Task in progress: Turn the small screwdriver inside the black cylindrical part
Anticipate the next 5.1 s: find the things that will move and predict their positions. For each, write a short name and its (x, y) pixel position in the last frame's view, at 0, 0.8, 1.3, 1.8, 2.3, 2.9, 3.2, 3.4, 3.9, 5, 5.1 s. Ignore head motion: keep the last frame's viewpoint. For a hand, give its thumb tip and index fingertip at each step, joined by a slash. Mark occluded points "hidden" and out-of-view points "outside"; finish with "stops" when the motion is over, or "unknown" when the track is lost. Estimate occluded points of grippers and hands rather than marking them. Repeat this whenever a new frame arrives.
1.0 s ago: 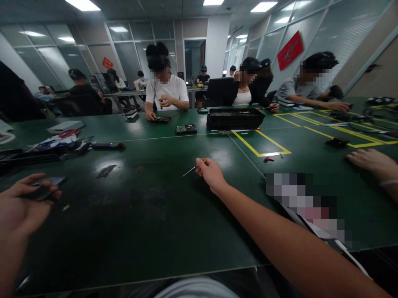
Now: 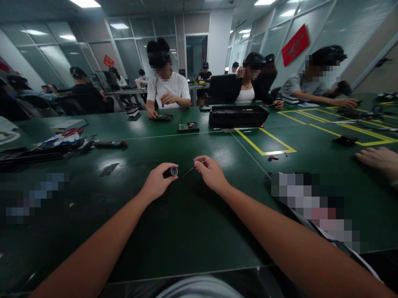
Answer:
small red-handled screwdriver: (193, 166) (192, 163) (193, 163) (190, 164) (193, 165) (193, 167) (191, 167) (191, 165) (191, 167) (197, 163) (202, 163)
right hand: (195, 161)/(193, 162) (196, 160)/(194, 156) (195, 160)/(194, 161) (192, 161)/(193, 165) (193, 157)/(197, 169) (193, 158)/(202, 175) (190, 161)/(201, 172) (191, 162)/(195, 164) (193, 164)/(188, 159) (204, 152)/(202, 158) (210, 150)/(208, 158)

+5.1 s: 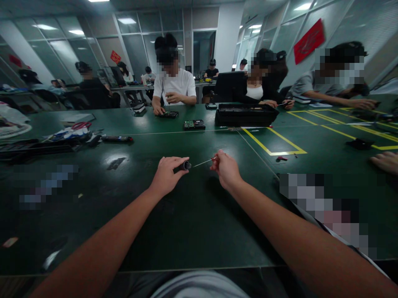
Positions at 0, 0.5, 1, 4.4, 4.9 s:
black cylindrical part with silver rim: (183, 166) (174, 162) (184, 177) hidden hidden
left hand: (186, 171)/(188, 159) (180, 164)/(179, 156) (191, 177)/(193, 175) unknown
right hand: (218, 148)/(214, 155) (213, 150)/(213, 154) (212, 151)/(212, 157) (207, 153)/(208, 160) (207, 153)/(208, 160)

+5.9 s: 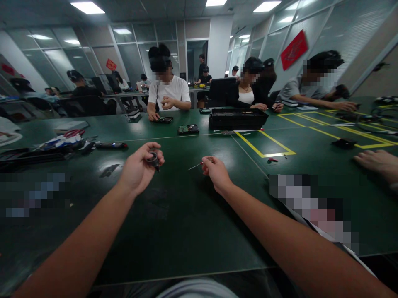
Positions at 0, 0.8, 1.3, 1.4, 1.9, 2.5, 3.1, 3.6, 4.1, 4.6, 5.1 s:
black cylindrical part with silver rim: (152, 159) (178, 172) stops
left hand: (155, 158)/(157, 148) (182, 177)/(184, 166) (183, 177)/(185, 166) (183, 176)/(185, 165) (183, 177)/(185, 164) (183, 176)/(184, 164) (183, 176)/(184, 163) (184, 177)/(186, 163) (184, 176)/(185, 162) stops
right hand: (202, 158)/(202, 161) (206, 152)/(205, 156) (202, 154)/(201, 157) (202, 154)/(202, 157) (200, 157)/(197, 163) (201, 159)/(196, 155) (200, 156)/(200, 157) (206, 153)/(205, 156) (200, 153)/(203, 162) (199, 157)/(197, 163) (201, 157)/(197, 159)

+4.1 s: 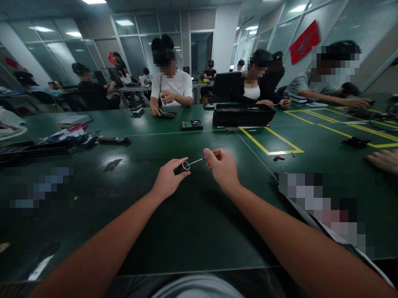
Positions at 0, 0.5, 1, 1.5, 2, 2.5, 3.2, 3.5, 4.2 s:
right hand: (205, 149)/(207, 158) (204, 152)/(201, 159) (205, 152)/(202, 154) (215, 146)/(213, 152) (206, 149)/(206, 156) (207, 149)/(204, 158) (204, 153)/(202, 155) (206, 153)/(205, 151) (210, 148)/(208, 153)

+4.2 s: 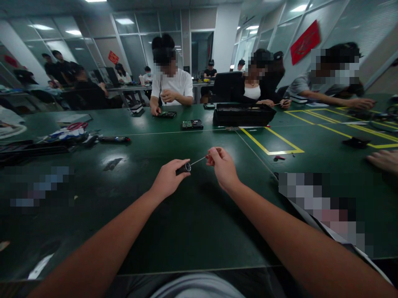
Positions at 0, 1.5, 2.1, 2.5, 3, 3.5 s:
black cylindrical part with silver rim: (184, 168) (184, 166) (185, 171) (183, 165) (183, 170) (189, 175)
left hand: (187, 173)/(190, 159) (187, 171)/(191, 158) (189, 176)/(193, 162) (187, 169)/(187, 155) (196, 171)/(191, 172) (194, 177)/(194, 176)

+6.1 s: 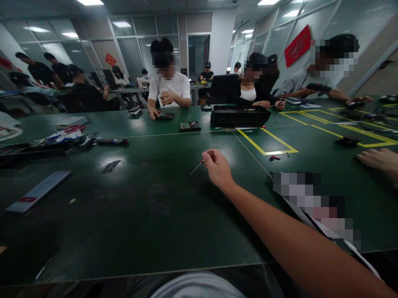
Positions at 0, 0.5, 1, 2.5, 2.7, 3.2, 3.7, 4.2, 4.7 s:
black cylindrical part with silver rim: hidden hidden (58, 184) (179, 168) stops
right hand: (203, 152)/(202, 157) (203, 152)/(202, 157) (201, 152)/(200, 155) (203, 153)/(201, 155) (203, 152)/(201, 155) (200, 157)/(197, 158) (199, 159)/(194, 156) (201, 157)/(196, 152) (201, 156)/(200, 153)

